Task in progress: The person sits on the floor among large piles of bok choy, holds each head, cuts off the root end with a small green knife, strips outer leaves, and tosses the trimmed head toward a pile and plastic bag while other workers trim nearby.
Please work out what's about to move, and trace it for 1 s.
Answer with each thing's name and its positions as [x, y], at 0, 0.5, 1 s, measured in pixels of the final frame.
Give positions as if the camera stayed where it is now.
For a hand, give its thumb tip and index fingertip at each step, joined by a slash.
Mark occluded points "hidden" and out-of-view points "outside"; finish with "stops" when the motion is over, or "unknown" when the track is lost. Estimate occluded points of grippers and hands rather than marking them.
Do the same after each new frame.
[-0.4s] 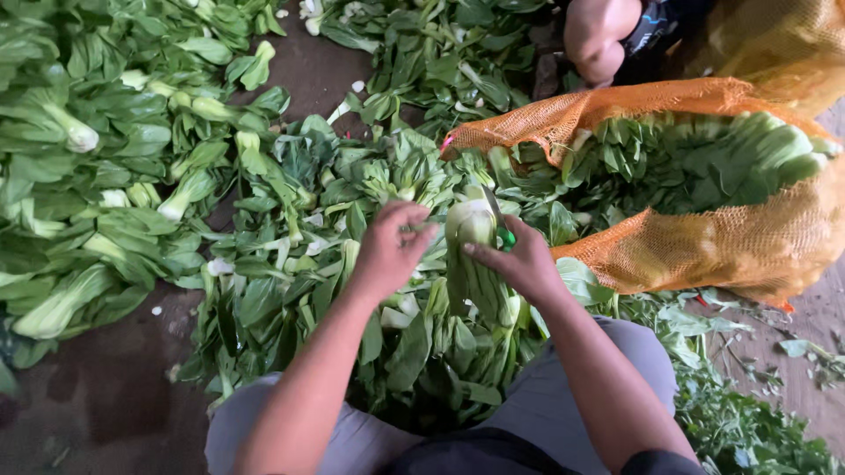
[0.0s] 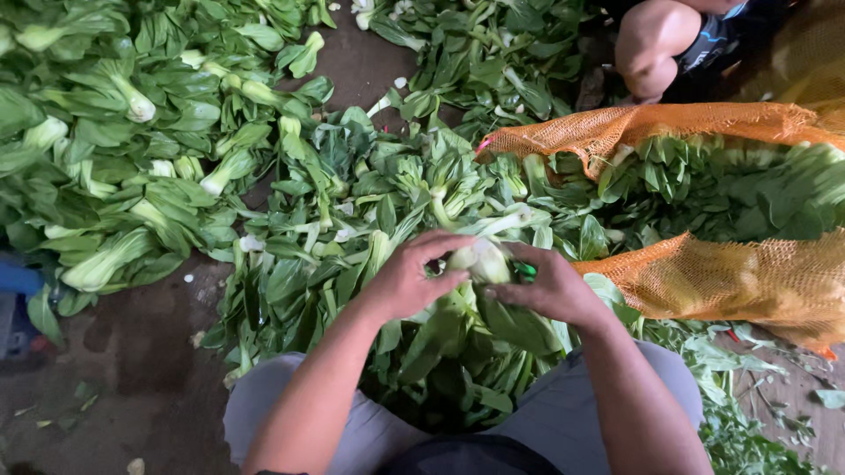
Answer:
bok choy head: [486, 280] [483, 269] [454, 293]
small green-handled knife: [518, 267] [513, 268] [485, 295]
left hand: [466, 281]/[474, 244] [487, 294]/[478, 232] [468, 312]/[445, 266]
right hand: [493, 296]/[492, 253] [473, 291]/[483, 249] [506, 302]/[477, 263]

